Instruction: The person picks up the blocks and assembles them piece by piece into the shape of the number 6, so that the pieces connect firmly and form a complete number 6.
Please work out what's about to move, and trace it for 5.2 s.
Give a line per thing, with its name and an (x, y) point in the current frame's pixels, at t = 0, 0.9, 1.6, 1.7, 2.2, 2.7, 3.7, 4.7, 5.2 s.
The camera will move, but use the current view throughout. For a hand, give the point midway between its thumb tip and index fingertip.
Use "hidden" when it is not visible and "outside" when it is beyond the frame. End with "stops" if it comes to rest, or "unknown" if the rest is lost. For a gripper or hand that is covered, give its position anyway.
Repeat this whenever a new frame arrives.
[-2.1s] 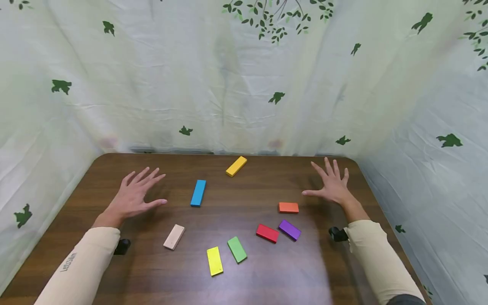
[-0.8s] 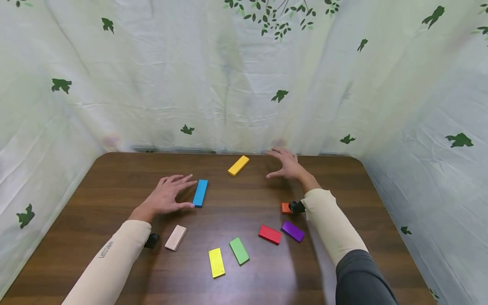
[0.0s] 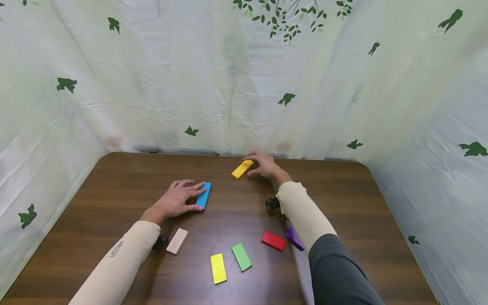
golden yellow block: (242, 169) (242, 170) (241, 170) (242, 170) (239, 171) (234, 171) (221, 173) (218, 173) (217, 174)
right hand: (238, 166) (234, 170) (235, 169) (236, 168) (234, 168) (229, 169) (216, 171) (213, 172) (212, 172)

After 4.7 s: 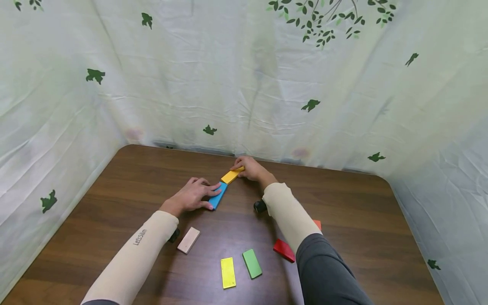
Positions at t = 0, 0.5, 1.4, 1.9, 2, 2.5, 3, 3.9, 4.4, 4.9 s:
right hand: (227, 173) (227, 173) (230, 169) (249, 170) (254, 172) (278, 190) (296, 208) (305, 226) stops

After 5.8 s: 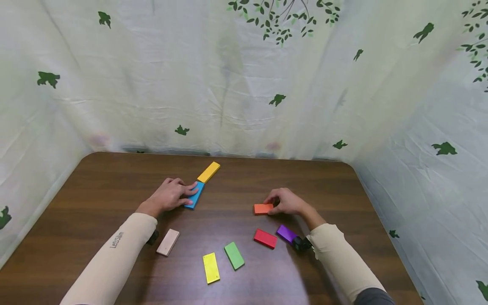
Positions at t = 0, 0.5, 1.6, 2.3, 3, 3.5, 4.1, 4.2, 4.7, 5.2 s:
orange block: (264, 209) (250, 210) (223, 213) (208, 214) (200, 215) stops
right hand: (259, 209) (245, 210) (218, 213) (203, 214) (196, 215) stops

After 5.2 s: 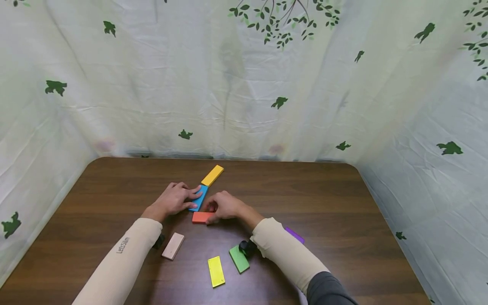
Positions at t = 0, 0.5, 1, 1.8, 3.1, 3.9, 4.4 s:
purple block: (294, 236) (294, 236) (294, 236) (293, 237) (284, 227) (265, 220) (253, 218)
right hand: (198, 217) (218, 218) (250, 222) (277, 233) (272, 227) (254, 219) (241, 218)

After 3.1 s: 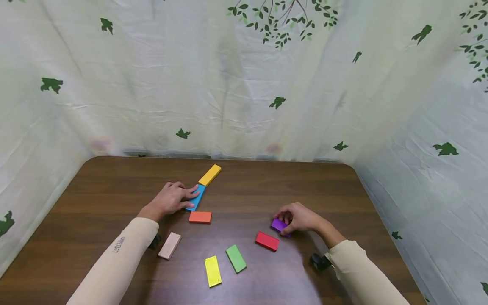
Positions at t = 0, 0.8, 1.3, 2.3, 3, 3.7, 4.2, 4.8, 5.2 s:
purple block: (281, 227) (262, 220) (250, 218) (227, 217) (222, 218) stops
right hand: (269, 227) (251, 219) (239, 217) (216, 217) (211, 217) (210, 217) (210, 217) (220, 218) (236, 226)

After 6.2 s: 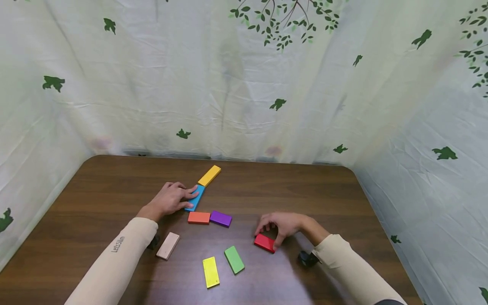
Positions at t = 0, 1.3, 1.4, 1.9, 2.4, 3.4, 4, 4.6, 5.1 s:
red block: (265, 243) (254, 238) (252, 238) (245, 237) (242, 236) (237, 233) stops
right hand: (256, 243) (247, 237) (245, 236) (238, 237) (235, 236) (230, 233) stops

